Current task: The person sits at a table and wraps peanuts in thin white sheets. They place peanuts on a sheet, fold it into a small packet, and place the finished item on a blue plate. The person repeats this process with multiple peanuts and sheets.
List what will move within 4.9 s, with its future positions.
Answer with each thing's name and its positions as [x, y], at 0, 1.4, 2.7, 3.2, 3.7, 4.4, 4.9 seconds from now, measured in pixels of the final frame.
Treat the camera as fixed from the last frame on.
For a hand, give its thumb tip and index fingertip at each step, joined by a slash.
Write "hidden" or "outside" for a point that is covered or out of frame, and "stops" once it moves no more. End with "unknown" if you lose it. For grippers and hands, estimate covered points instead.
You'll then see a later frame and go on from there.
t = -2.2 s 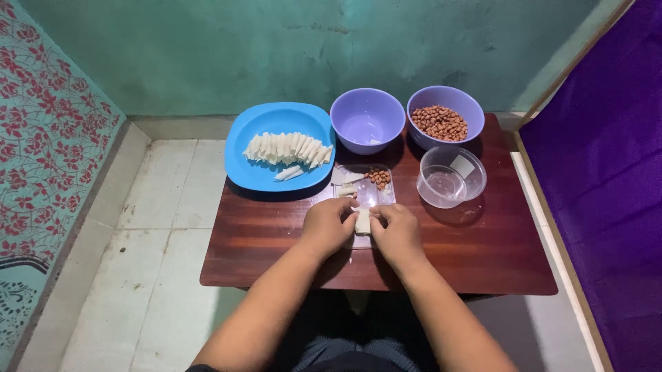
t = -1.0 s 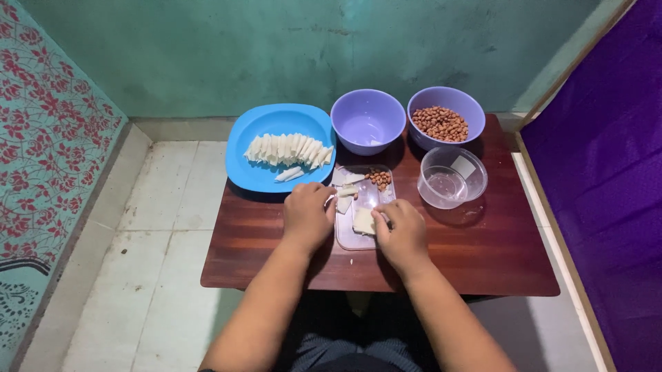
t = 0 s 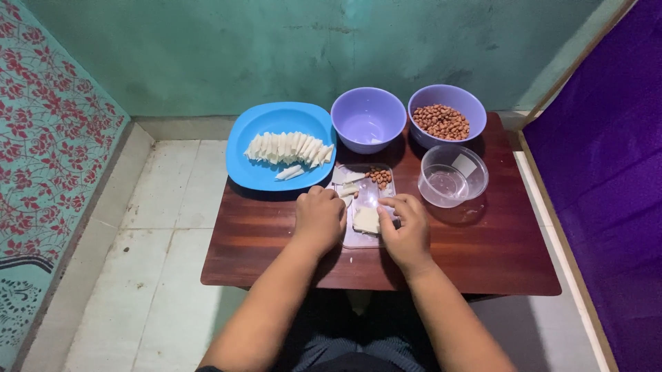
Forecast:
curled white sheet strip: [349, 190] [349, 190] [349, 190] [349, 190] [365, 197] [367, 216] [366, 213]
left hand: [344, 207]/[341, 208] [357, 219]/[359, 212] [364, 226]/[363, 217] [365, 211]/[362, 207] [359, 207]/[354, 185] [366, 218]/[366, 210] [361, 220]/[360, 211]
right hand: [378, 209]/[378, 203] [376, 225]/[370, 220] [370, 226]/[365, 222] [371, 227]/[366, 223] [380, 211]/[376, 202] [373, 217]/[373, 212] [371, 223]/[372, 220]

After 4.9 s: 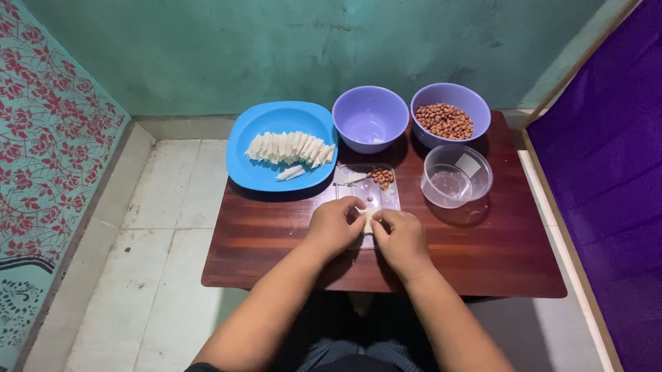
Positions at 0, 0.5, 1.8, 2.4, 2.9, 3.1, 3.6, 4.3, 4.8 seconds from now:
torn white sheet piece: [351, 176] [351, 176] [351, 176] [356, 180] [359, 214] [376, 228] [377, 228] [374, 239] [372, 239]
left hand: [362, 220]/[362, 211] [362, 224]/[360, 226] [370, 206]/[355, 187] [370, 205]/[362, 189] [365, 216]/[362, 211] [369, 239]/[371, 231] [369, 242]/[369, 211] [378, 246]/[376, 223] [372, 238]/[368, 231]
right hand: [372, 223]/[374, 220] [372, 224]/[372, 223] [367, 232]/[373, 216] [369, 233]/[375, 218] [379, 229]/[385, 207] [379, 235]/[380, 227] [384, 236]/[387, 234] [379, 240]/[375, 241] [373, 243]/[371, 230]

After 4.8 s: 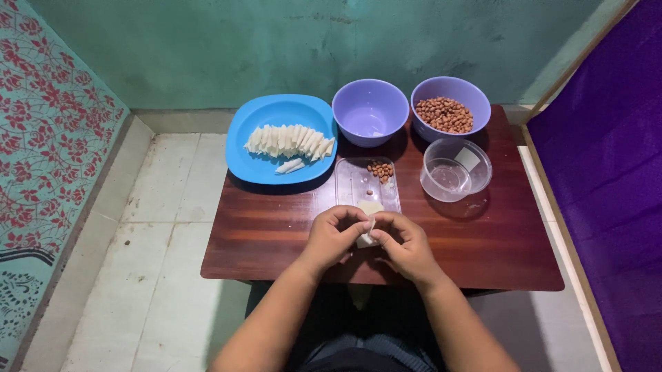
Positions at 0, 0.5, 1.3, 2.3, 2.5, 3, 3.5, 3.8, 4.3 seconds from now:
torn white sheet piece: [368, 229] [369, 230] [370, 228] [375, 222] [373, 222] [367, 217] stops
left hand: [368, 228]/[364, 222] [365, 224]/[362, 221] [362, 237]/[369, 217] [367, 238]/[366, 203] [362, 227]/[362, 204] [355, 222]/[358, 218] [357, 223]/[359, 210] [362, 226]/[361, 227] [343, 208]/[346, 201]
right hand: [369, 233]/[367, 220] [377, 231]/[383, 229] [380, 229]/[375, 219] [385, 223]/[392, 201] [384, 219]/[390, 204] [376, 220]/[375, 211] [368, 224]/[375, 218] [370, 224]/[374, 217] [363, 253]/[364, 245]

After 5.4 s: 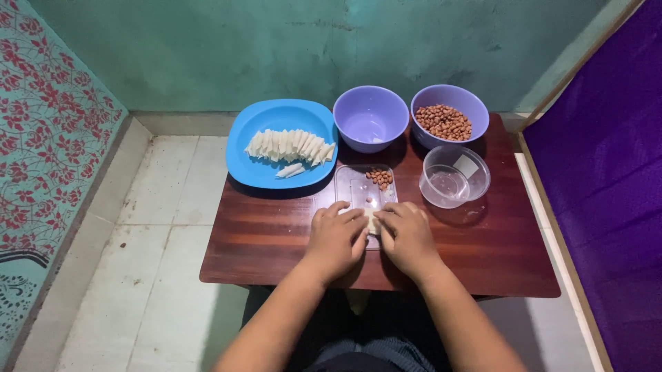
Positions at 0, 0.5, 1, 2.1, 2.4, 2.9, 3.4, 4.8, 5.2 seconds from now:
left hand: [366, 230]/[369, 222] [375, 248]/[367, 221] [380, 264]/[366, 221] [380, 277]/[365, 219] [380, 277]/[364, 219] [380, 277]/[363, 218] [378, 277]/[363, 216] [371, 242]/[356, 194] [356, 224]/[354, 208]
right hand: [380, 224]/[373, 220] [379, 230]/[374, 221] [382, 241]/[371, 222] [374, 254]/[376, 219] [372, 255]/[375, 220] [374, 254]/[374, 218] [370, 253]/[376, 216] [373, 227]/[375, 194] [376, 217]/[375, 207]

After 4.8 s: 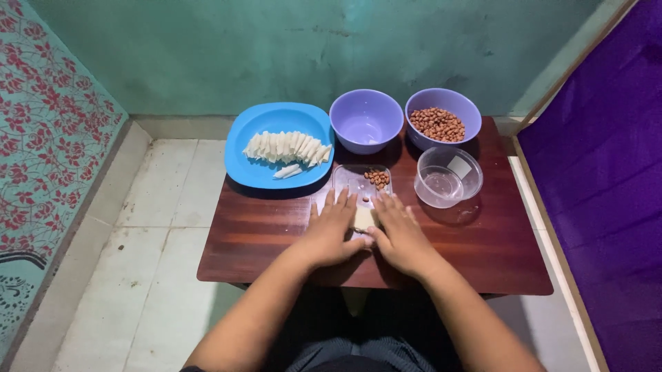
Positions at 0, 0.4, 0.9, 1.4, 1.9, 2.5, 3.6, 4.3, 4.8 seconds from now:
thin translucent white sheet: hidden hidden hidden [363, 214] [366, 195] [354, 190] [354, 192] [359, 196] [358, 195]
left hand: [368, 244]/[353, 196] [353, 226]/[351, 211] [354, 221]/[351, 214] [355, 218]/[354, 218] [358, 200]/[355, 198] [350, 203]/[349, 177] [349, 197]/[346, 191] [355, 203]/[353, 202] [357, 206]/[352, 205]
right hand: [370, 229]/[372, 196] [373, 219]/[372, 209] [372, 220]/[371, 214] [370, 222]/[372, 218] [371, 202]/[374, 199] [373, 199]/[369, 192] [373, 198]/[376, 196] [362, 206]/[362, 203] [364, 205]/[362, 202]

